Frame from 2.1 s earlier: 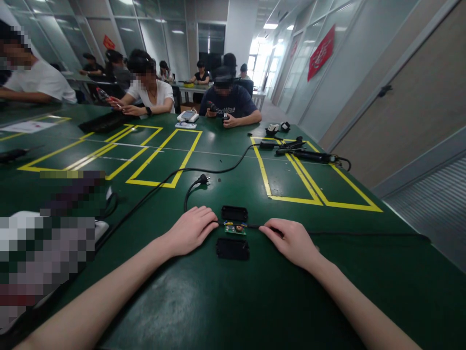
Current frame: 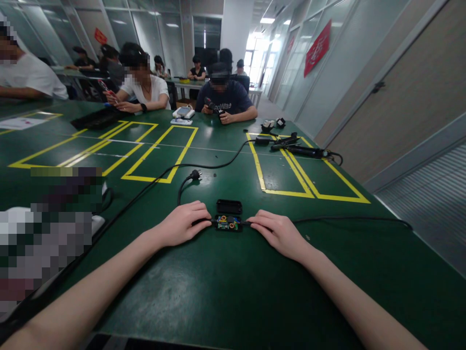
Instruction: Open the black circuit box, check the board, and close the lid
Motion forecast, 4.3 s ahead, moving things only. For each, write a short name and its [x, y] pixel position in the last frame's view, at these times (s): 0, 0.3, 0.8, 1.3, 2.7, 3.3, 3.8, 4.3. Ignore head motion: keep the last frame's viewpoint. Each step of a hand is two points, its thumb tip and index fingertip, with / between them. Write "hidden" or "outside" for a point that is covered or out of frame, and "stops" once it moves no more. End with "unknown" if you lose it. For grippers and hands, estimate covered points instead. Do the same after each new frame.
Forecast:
black plastic box lid: [229, 206] [229, 206] [229, 206] [228, 207] [228, 226] [228, 227] [231, 234] [231, 237]
black plastic box base: [228, 227] [228, 227] [228, 227] [228, 228] [230, 234] [229, 234] [232, 239] [232, 242]
left hand: [211, 222]/[211, 226] [211, 222]/[211, 224] [212, 222]/[214, 222] [223, 237]/[225, 210] [219, 237]/[222, 233] [219, 237]/[222, 228] [232, 243]/[229, 233] [231, 247]/[235, 232]
right hand: [253, 224]/[244, 225] [251, 224]/[243, 226] [249, 225]/[245, 227] [243, 227]/[234, 212] [245, 233]/[238, 230] [239, 242]/[235, 233] [234, 246]/[233, 233] [236, 247]/[229, 234]

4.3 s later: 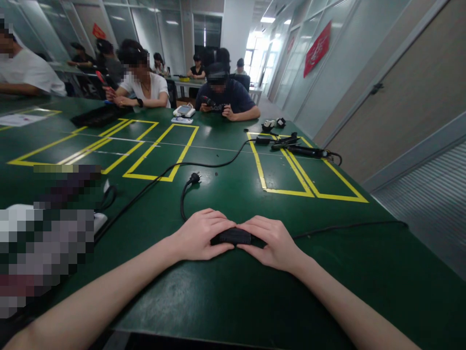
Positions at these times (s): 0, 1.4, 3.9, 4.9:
green circuit board with black power cord: hidden hidden [336, 196] [352, 196]
black plastic box lid: [234, 234] [234, 229] hidden [355, 192]
black plastic box base: [234, 240] [234, 235] [331, 199] [337, 202]
left hand: [234, 245]/[237, 230] [231, 236]/[228, 227] [216, 221]/[220, 221] [216, 221]/[220, 222]
right hand: [238, 244]/[232, 232] [237, 239]/[235, 232] [338, 199]/[343, 203] [346, 194]/[360, 190]

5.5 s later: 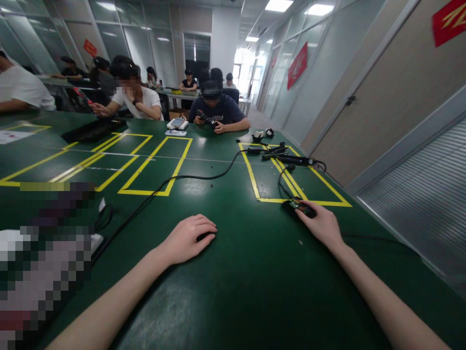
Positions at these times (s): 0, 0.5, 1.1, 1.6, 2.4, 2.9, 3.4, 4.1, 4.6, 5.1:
green circuit board with black power cord: [299, 205] [226, 251] [227, 246] [227, 244] [224, 240] [223, 237] [223, 244] [224, 245] stops
black plastic box lid: [307, 209] [226, 239] [230, 223] [228, 223] [224, 220] stops
black plastic box base: [291, 209] [228, 266] [227, 265] [226, 261] [226, 261] [226, 261] [226, 261] [226, 249] stops
left hand: [215, 235]/[218, 235] [222, 271]/[218, 248] [222, 265]/[229, 225] [220, 251]/[228, 223] [212, 239]/[211, 241] [214, 235]/[211, 236] [215, 230]/[203, 244] [214, 227]/[206, 239] [214, 226]/[215, 231] [217, 231]/[217, 235]
right hand: [296, 210]/[297, 203] [228, 259]/[220, 245] [226, 254]/[220, 239] [238, 243]/[234, 243] [227, 255]/[224, 229] [231, 243]/[230, 226] [242, 235]/[252, 247] [240, 235]/[251, 245] [239, 239]/[245, 249] [238, 239]/[245, 248]

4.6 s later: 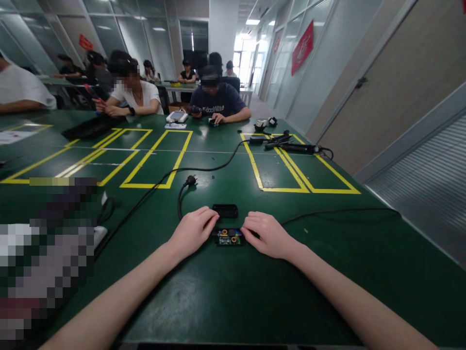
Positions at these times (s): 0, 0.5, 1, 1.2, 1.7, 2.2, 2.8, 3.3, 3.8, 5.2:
black plastic box lid: [226, 210] [226, 210] [226, 210] [226, 210] [226, 210] [226, 210] [225, 215] [227, 216] [228, 215] [228, 227]
left hand: [215, 216]/[216, 222] [219, 222]/[218, 226] [215, 217]/[216, 220] [216, 218]/[218, 221] [220, 220]/[220, 224] [218, 218]/[220, 220] [221, 226]/[223, 221] [222, 226]/[226, 223] [222, 226]/[224, 226] [226, 235]/[228, 223]
right hand: [240, 228]/[247, 239] [240, 229]/[247, 238] [240, 224]/[247, 235] [240, 226]/[245, 235] [240, 222]/[246, 232] [240, 222]/[245, 230] [239, 223]/[231, 218] [240, 218]/[234, 220] [242, 220]/[232, 210] [233, 236]/[228, 226]

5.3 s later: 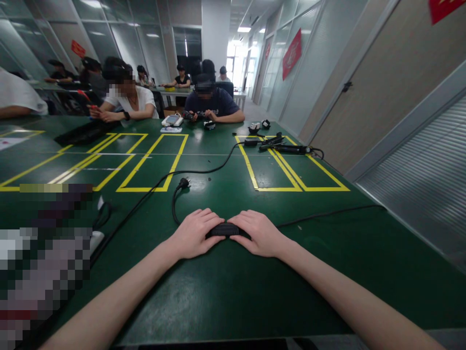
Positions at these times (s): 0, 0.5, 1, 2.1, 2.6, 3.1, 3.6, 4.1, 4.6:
black plastic box lid: [225, 227] [226, 226] [234, 224] [284, 173] [325, 186] [327, 189] [330, 191] [328, 193] hidden
black plastic box base: [225, 233] [226, 232] [234, 229] [282, 179] [324, 191] [321, 192] [319, 194] [314, 192] [313, 196]
left hand: [224, 236]/[225, 226] [225, 234]/[229, 216] [225, 232]/[233, 214] [215, 218]/[225, 200] [215, 221]/[223, 204] [216, 223]/[224, 210] [216, 224]/[224, 213] [216, 224]/[223, 216] [216, 225]/[224, 219]
right hand: [230, 237]/[225, 227] [230, 234]/[220, 223] [231, 230]/[229, 218] [284, 176]/[283, 172] [317, 191]/[325, 191] unknown

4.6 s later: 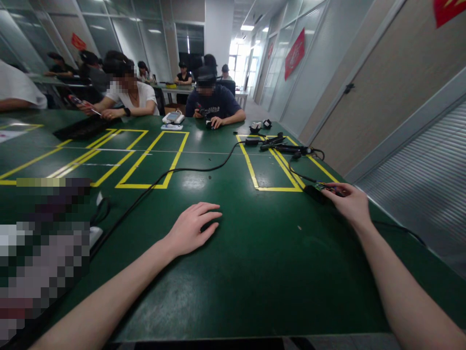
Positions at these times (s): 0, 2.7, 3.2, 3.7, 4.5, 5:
green circuit board with black power cord: hidden [322, 193] [322, 193] [317, 190] [227, 237] [229, 229]
black plastic box lid: hidden [330, 200] [327, 193] [326, 190] [220, 224] [222, 210]
black plastic box base: [316, 194] [316, 194] [316, 194] [309, 195] [215, 265] [215, 254]
left hand: [216, 223]/[224, 218] [212, 218]/[217, 214] [212, 218]/[217, 215] [212, 219]/[217, 216] [224, 255]/[222, 237] [217, 260]/[220, 216]

